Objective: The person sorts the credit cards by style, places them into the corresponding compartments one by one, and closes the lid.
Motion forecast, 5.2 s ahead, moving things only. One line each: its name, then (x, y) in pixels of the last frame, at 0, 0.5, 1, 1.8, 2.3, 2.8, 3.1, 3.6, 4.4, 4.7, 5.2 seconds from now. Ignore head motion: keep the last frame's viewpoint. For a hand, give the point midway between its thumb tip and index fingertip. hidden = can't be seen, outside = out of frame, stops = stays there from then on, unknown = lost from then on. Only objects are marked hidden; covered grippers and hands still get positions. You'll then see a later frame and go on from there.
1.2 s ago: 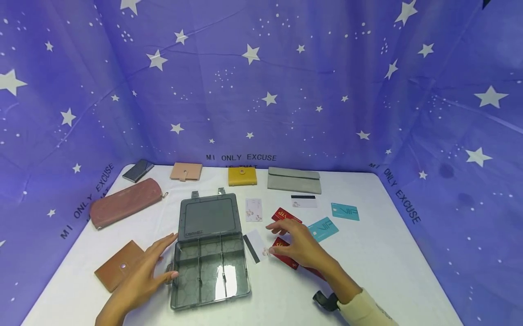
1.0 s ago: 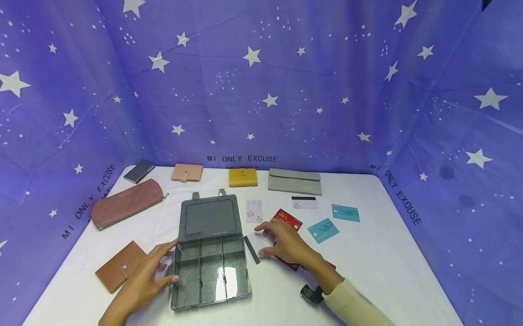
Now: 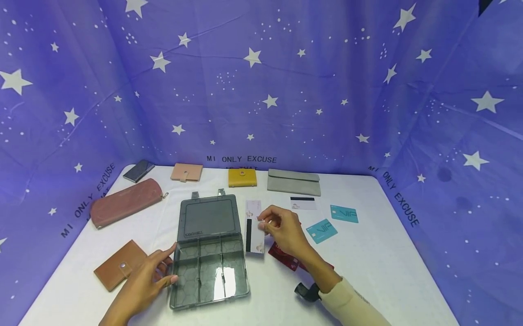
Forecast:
white card with black stripe: (255, 236) (235, 261) (236, 277) (237, 280) (237, 280) (237, 280) (237, 280) hidden hidden hidden hidden
white floral card: (253, 209) (253, 209) (253, 209) (255, 212) (256, 214) (245, 236) (236, 262) (237, 279) stops
red VIP card: (288, 221) (288, 221) (288, 221) (288, 221) (288, 221) (288, 221) (288, 221) (288, 221) (285, 221) (279, 225) (249, 231)
right hand: (269, 224) (248, 247) (246, 261) (266, 206) (270, 204) (263, 222) (251, 247) (250, 259) (295, 218) (292, 217) (263, 220)

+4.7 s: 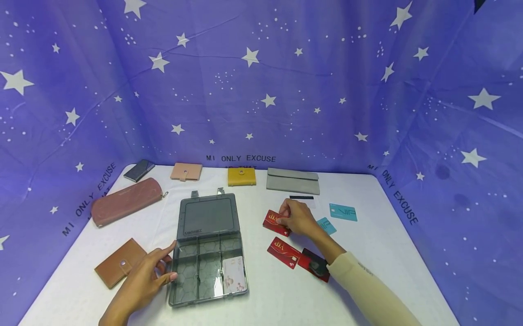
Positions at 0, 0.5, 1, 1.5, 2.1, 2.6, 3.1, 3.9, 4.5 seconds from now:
red VIP card: (277, 223) (247, 229) (212, 263) (211, 279) (210, 279) (210, 279) (210, 279) hidden hidden
red VIP card: (284, 253) (284, 253) (284, 253) (284, 253) (283, 253) (269, 248) (227, 248) (211, 278) (210, 279)
right hand: (290, 216) (261, 218) (227, 252) (229, 258) (285, 242) (276, 234) (243, 234) (227, 264) (297, 210)

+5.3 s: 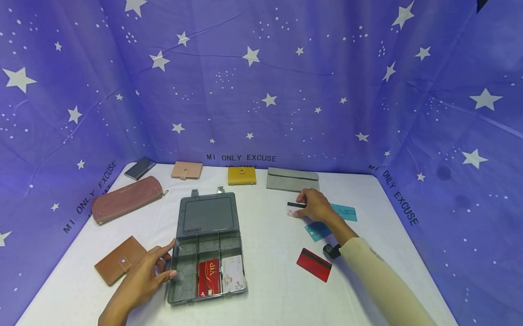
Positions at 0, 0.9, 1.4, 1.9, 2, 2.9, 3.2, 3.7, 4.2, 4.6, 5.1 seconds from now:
white card with black stripe: (297, 209) (235, 250) (235, 275) stops
red card with black stripe: (314, 264) (314, 264) (314, 264) (314, 264) (314, 264) (306, 264) (298, 264) (236, 259) (210, 278) stops
right hand: (307, 208) (250, 239) (246, 260) (290, 248) (302, 250) (309, 259) (302, 253) (250, 247) (223, 262) (234, 255) (312, 230)

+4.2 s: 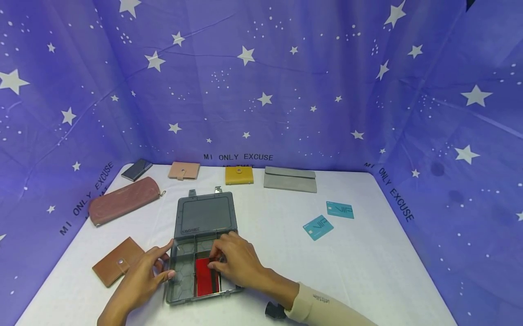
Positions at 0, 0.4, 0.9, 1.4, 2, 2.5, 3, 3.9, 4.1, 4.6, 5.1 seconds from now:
teal VIP card: (318, 227) (318, 227) (312, 227) (308, 231) (238, 248) (190, 264) (182, 281) stops
teal VIP card: (340, 210) (340, 210) (340, 210) (340, 210) (340, 210) (340, 210) (340, 210) (340, 210) (335, 206) (328, 217) (270, 232)
right hand: (221, 261) (232, 253) (309, 228) (316, 231) (251, 237) (206, 253) (197, 268) (317, 210) (338, 206) (337, 213) (282, 222)

